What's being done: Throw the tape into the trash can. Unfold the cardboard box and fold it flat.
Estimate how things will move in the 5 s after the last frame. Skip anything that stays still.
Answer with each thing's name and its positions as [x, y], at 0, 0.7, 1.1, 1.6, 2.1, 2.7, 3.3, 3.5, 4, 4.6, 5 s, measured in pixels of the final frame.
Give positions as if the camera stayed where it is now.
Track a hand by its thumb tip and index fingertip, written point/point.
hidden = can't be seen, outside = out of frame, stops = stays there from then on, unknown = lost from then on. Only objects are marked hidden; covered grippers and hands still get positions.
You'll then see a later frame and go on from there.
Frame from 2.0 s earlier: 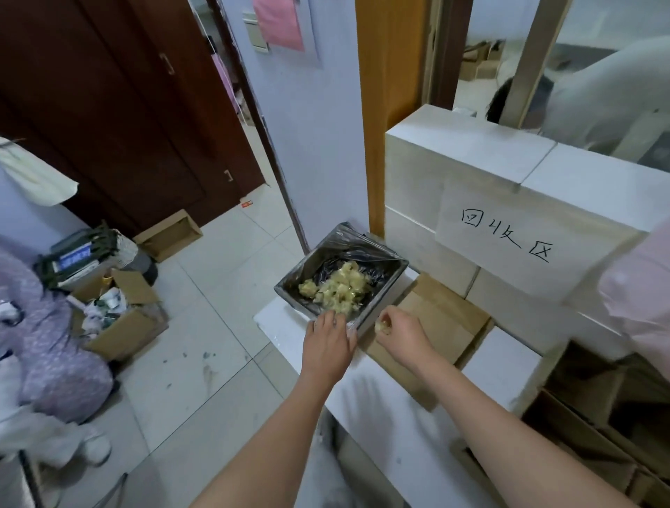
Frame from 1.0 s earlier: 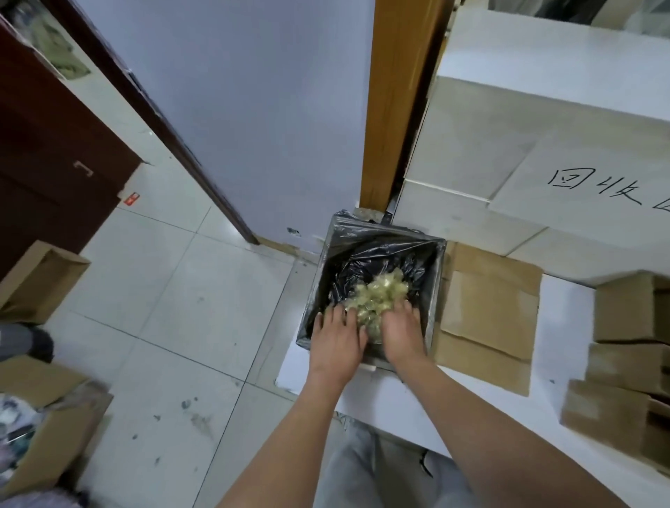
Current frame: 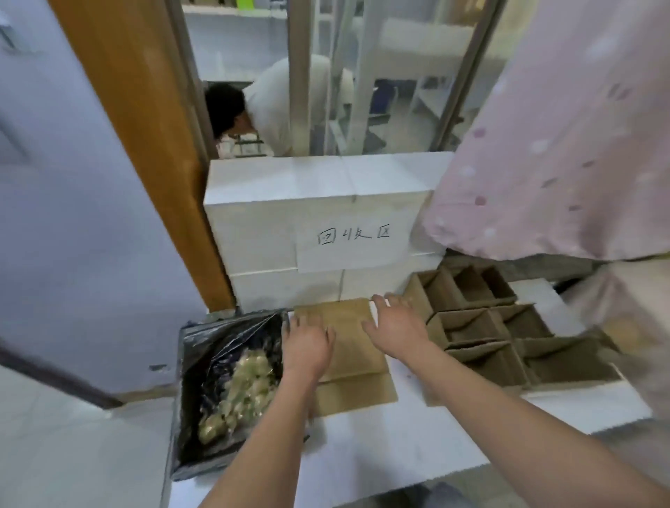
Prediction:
small brown cardboard box: [624, 336] [624, 336] [624, 336] [624, 336] [633, 337] [640, 337] [621, 306] [624, 315] [613, 319] [622, 324] [639, 323]
left hand: [328, 328]/[315, 316] [535, 298]/[519, 292] [570, 296]/[549, 287] [617, 318]/[596, 309] [620, 320]/[602, 318] [626, 323]/[628, 334] [603, 299]/[595, 303] [608, 291]/[589, 305] [586, 321]/[586, 326] [603, 326]/[610, 325] [607, 303]/[600, 319]
right hand: [363, 318]/[376, 298] [542, 299]/[540, 292] [600, 304]/[600, 299] [662, 334]/[667, 334] [659, 341]/[649, 353] [641, 321]/[636, 328] [647, 327]/[636, 292] [656, 339]/[633, 294] outside/[626, 307] [647, 317]/[634, 307] [662, 306]/[657, 303]

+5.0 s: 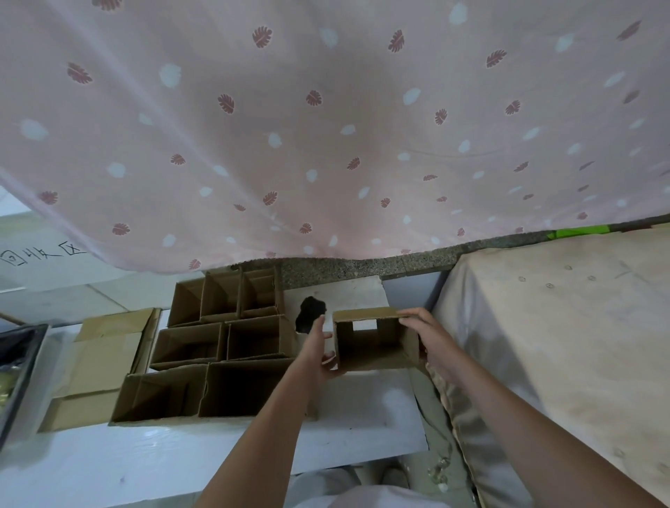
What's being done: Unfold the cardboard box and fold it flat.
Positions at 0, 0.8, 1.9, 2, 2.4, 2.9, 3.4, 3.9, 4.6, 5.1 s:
small brown cardboard box: [376, 339] [374, 348] [368, 345] [369, 343] [377, 347] [387, 334] [372, 320] [377, 352] [365, 355] [364, 356]
left hand: [329, 317]/[339, 334] [344, 319]/[351, 333] [363, 351]/[339, 335] [356, 348]/[339, 333] [349, 355]/[355, 337] [367, 351]/[344, 320] [383, 336]/[367, 337] [367, 356]/[337, 338] [370, 392]/[359, 369] [370, 391]/[360, 367]
right hand: [399, 319]/[394, 315] [412, 318]/[401, 333] [372, 342]/[408, 331] [380, 343]/[406, 328] [410, 334]/[405, 322] [427, 335]/[430, 335] [412, 333]/[422, 337] [400, 354]/[406, 356] [372, 394]/[376, 361] [372, 394]/[374, 361]

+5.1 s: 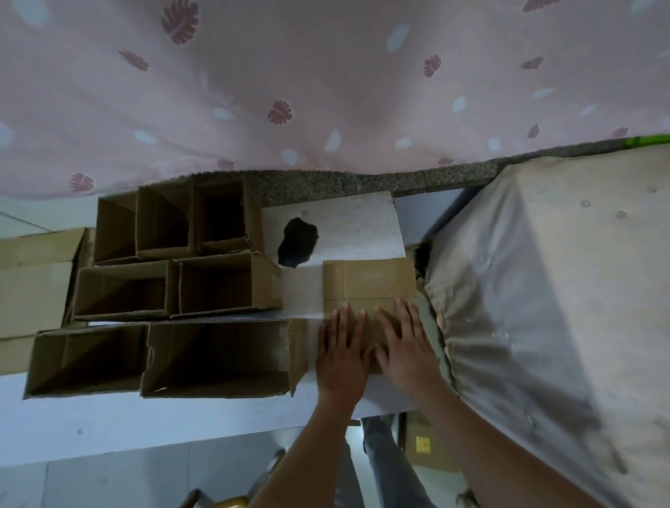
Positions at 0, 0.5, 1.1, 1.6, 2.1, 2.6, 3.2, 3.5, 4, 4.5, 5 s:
small brown cardboard box: [370, 311] [386, 311] [350, 302] [133, 312] outside outside outside outside [20, 290] [22, 285] [30, 284]
left hand: [372, 344]/[360, 313] [374, 338]/[328, 293] [319, 338]/[266, 302] [93, 362]/[30, 334] outside outside outside outside outside [14, 303]/[6, 275] [22, 304]/[16, 276]
right hand: [374, 345]/[379, 307] [409, 318]/[433, 316] [385, 311]/[406, 301] [172, 305]/[212, 290] outside outside outside outside/[24, 290] [18, 318]/[50, 274] [26, 300]/[31, 268] [35, 301]/[38, 269]

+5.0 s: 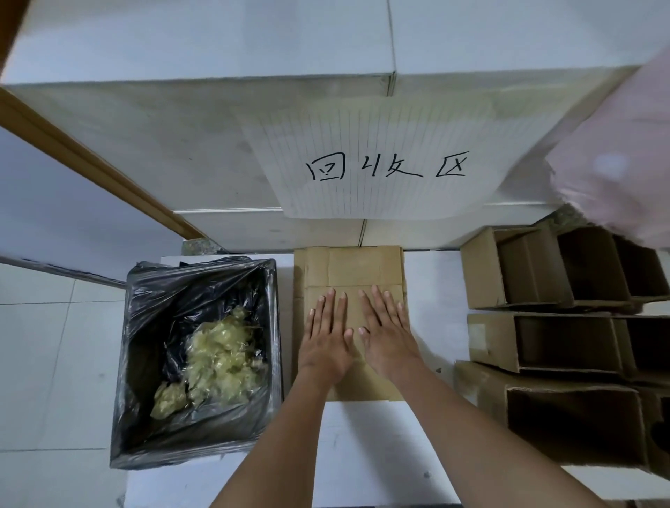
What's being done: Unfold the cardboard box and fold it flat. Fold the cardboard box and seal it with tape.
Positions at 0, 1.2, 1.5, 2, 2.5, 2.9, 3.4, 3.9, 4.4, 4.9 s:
small taped cardboard box: [641, 268] [641, 268] [641, 268] [641, 268] [645, 268] [643, 272] outside outside outside outside
left hand: [346, 325]/[336, 293] [628, 344]/[581, 308] outside outside outside outside outside outside outside outside
right hand: [363, 324]/[366, 289] outside outside outside outside outside outside outside outside outside

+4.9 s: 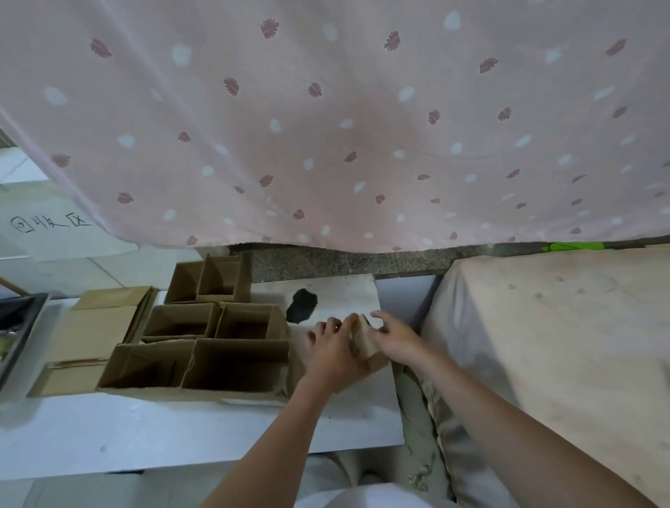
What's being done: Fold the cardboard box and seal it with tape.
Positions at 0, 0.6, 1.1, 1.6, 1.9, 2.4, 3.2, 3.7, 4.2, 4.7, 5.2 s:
small taped cardboard box: [362, 346] [343, 370] [336, 367] [335, 366] [336, 365] [338, 363] [341, 363] [339, 362] [350, 351] [343, 344] [343, 352]
left hand: [374, 362]/[354, 313] [343, 386]/[324, 345] [335, 385]/[318, 341] [334, 381]/[318, 337] [334, 381]/[319, 338] [341, 383]/[321, 341] [341, 384]/[321, 342] [339, 387]/[318, 346] [349, 383]/[321, 326] [352, 367]/[323, 336] [334, 378]/[314, 348]
right hand: [363, 322]/[368, 311] [362, 362]/[346, 343] [345, 361]/[341, 354] [342, 352]/[342, 353] [339, 350]/[340, 346] [344, 347]/[343, 350] [347, 353]/[348, 353] [355, 339]/[360, 337] [349, 333]/[350, 324] [345, 320]/[344, 313] [345, 306]/[346, 309]

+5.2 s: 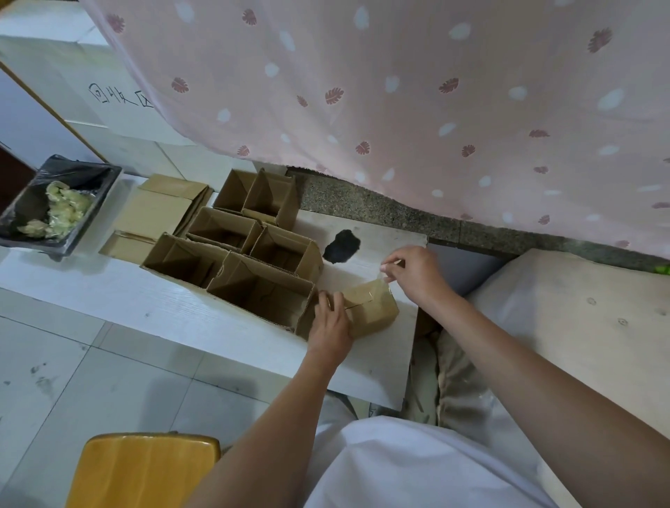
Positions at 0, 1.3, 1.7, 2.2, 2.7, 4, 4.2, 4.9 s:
small taped cardboard box: [366, 309] [377, 305] [374, 306] [375, 309] [373, 310] [388, 305] [385, 305] [387, 313]
left hand: [351, 330]/[339, 295] [375, 314]/[361, 283] [371, 317]/[359, 285] [375, 313]/[359, 283] [362, 326]/[358, 285] [366, 325]/[355, 281] [370, 327]/[354, 282] [378, 323]/[367, 282]
right hand: [383, 266]/[383, 269] [378, 302]/[371, 285] [379, 302]/[388, 298] [382, 297]/[403, 291] [392, 293]/[393, 299] [402, 282]/[412, 283] [405, 295]/[402, 292] [388, 306]/[386, 294]

